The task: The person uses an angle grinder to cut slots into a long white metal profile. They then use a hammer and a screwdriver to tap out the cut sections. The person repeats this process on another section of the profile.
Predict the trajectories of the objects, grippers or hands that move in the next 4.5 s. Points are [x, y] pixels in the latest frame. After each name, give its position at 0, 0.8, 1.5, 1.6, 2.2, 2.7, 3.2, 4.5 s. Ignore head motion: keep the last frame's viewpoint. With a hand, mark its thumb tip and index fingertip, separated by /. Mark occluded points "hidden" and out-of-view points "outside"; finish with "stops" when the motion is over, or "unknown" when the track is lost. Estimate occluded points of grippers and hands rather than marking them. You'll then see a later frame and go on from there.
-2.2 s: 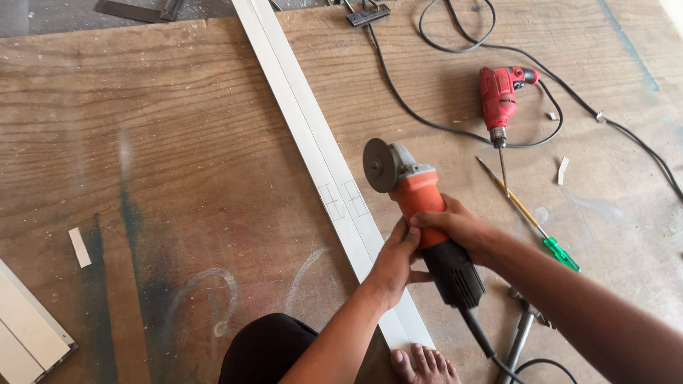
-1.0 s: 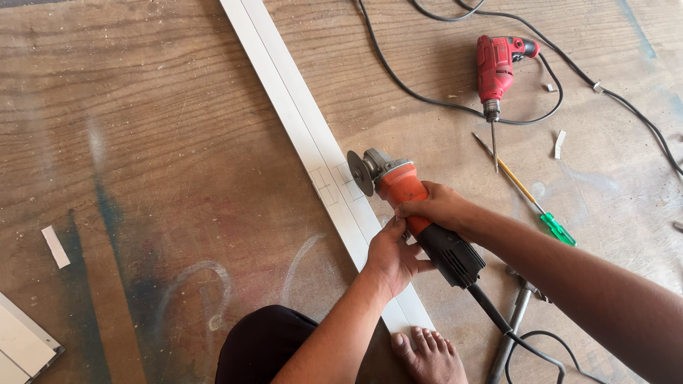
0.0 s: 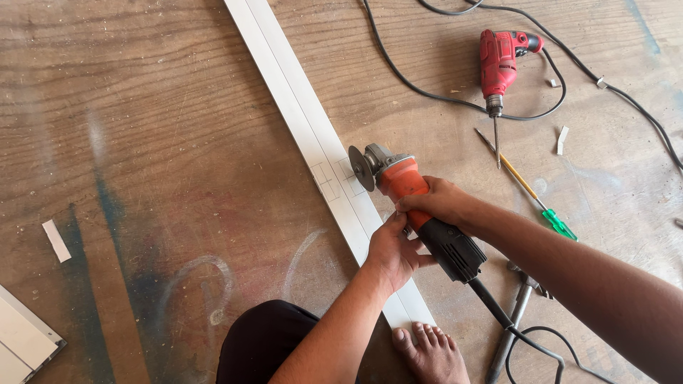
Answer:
right hand: [413, 347]/[397, 327] [412, 346]/[395, 324] [412, 347]/[396, 326] [412, 346]/[396, 325] [412, 346]/[396, 324] [413, 345]/[396, 323] [411, 345]/[394, 322] [403, 211]/[411, 196]

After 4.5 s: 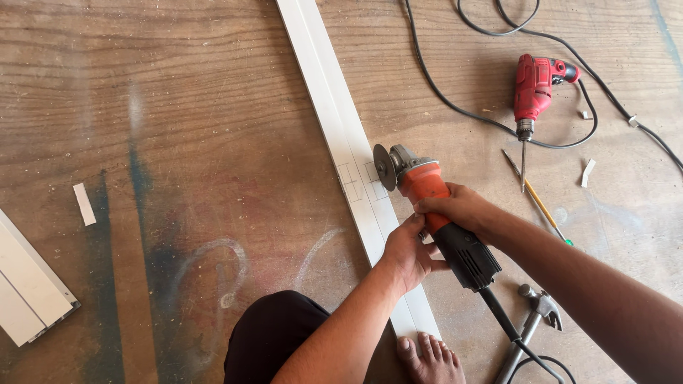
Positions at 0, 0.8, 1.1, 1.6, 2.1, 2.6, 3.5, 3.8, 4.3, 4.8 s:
right hand: [425, 220]/[432, 205] [418, 206]/[426, 199] [420, 208]/[426, 200] [422, 213]/[431, 204] [426, 214]/[432, 205] [406, 356]/[399, 329] [410, 358]/[402, 330] [417, 357]/[405, 331] [421, 354]/[408, 329] [422, 353]/[409, 330]

